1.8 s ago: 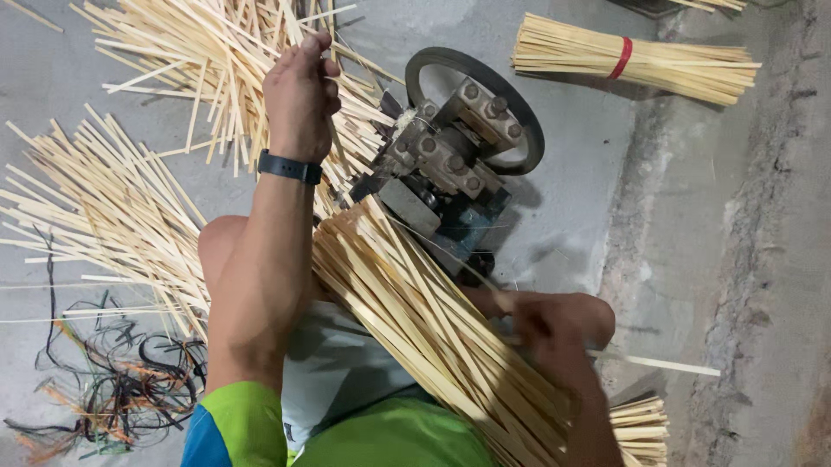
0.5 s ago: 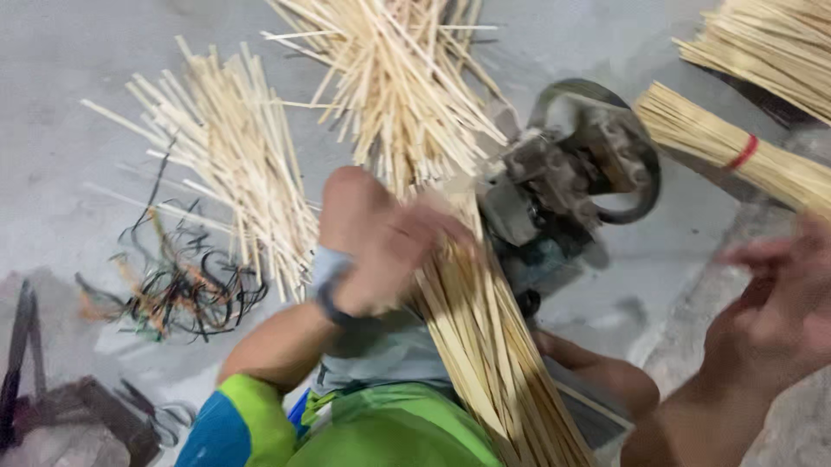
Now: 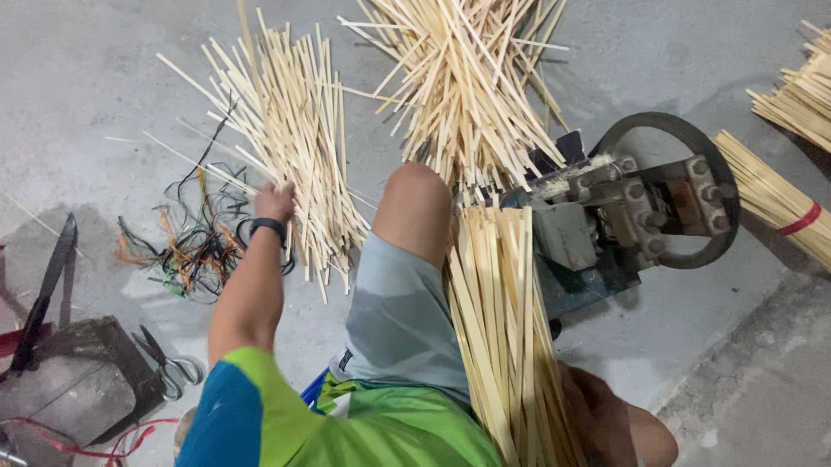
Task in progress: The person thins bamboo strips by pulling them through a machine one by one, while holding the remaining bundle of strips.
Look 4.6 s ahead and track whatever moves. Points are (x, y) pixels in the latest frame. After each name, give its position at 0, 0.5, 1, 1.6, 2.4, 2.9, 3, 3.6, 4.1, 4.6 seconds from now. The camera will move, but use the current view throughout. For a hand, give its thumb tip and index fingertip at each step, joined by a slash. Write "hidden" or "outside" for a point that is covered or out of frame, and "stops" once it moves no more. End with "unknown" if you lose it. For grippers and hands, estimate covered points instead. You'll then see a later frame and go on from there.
thin bamboo strip: hidden hidden hidden (709, 460) (612, 158) (577, 69) (574, 76) (528, 118) hidden hidden
thin bamboo strip: hidden hidden hidden hidden hidden hidden hidden (720, 460) (654, 270) (609, 75)
left hand: (300, 180)/(285, 192) (360, 162)/(341, 153) (565, 98)/(555, 61) (629, 102)/(626, 95) (628, 100)/(628, 108) (583, 24)/(603, 26) (583, 23)/(605, 32) (573, 32)/(562, 34) (627, 106)/(614, 106) (617, 57)/(620, 64)
right hand: (573, 382)/(577, 372) (545, 383)/(551, 367) (603, 386)/(610, 374) (710, 427)/(713, 425) (653, 361)/(650, 360) (601, 392)/(606, 385) (598, 395)/(603, 385) (696, 433)/(705, 427) (675, 352)/(688, 348) (610, 372)/(622, 364)

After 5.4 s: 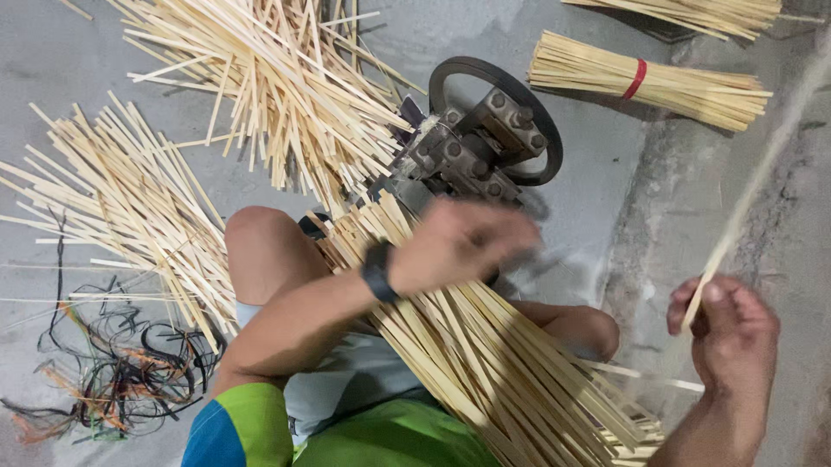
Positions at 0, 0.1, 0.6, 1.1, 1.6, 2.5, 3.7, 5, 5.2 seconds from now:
thin bamboo strip: (734, 227) (688, 302) (591, 273) (418, 110) hidden hidden hidden hidden hidden
thin bamboo strip: hidden hidden hidden hidden (616, 338) (412, 110) hidden hidden hidden
thin bamboo strip: hidden hidden hidden hidden hidden hidden hidden (581, 333) (610, 323)
left hand: (510, 237)/(521, 230) (437, 141)/(442, 128) (404, 83)/(391, 76) (408, 86)/(409, 97) (348, 58)/(312, 41) (398, 74)/(404, 77) (395, 75)/(387, 71) (108, 163)/(122, 175) (140, 228)/(105, 240)
right hand: (714, 288)/(697, 294) (696, 313)/(684, 315) (589, 277)/(590, 279) (535, 285)/(538, 281) (601, 326)/(595, 328) (553, 267)/(558, 270) (561, 258)/(564, 255) (548, 312)/(555, 308) (602, 314)/(596, 314)

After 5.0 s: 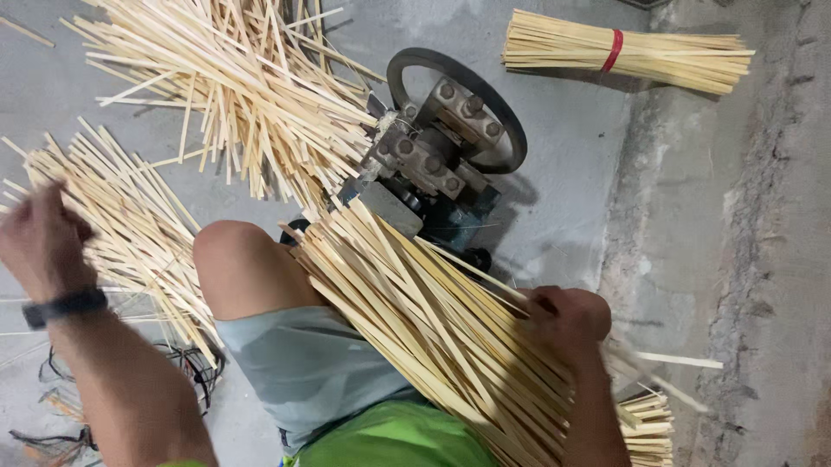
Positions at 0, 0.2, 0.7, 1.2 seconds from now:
thin bamboo strip: (561, 320) (591, 307) (487, 210) (312, 50)
left hand: (57, 193)/(75, 203) (108, 254)/(73, 269) (325, 93)/(300, 77) (311, 26)/(320, 44)
right hand: (527, 302)/(534, 297) (582, 298)/(577, 299) (529, 250)/(536, 247) (527, 257)/(533, 249)

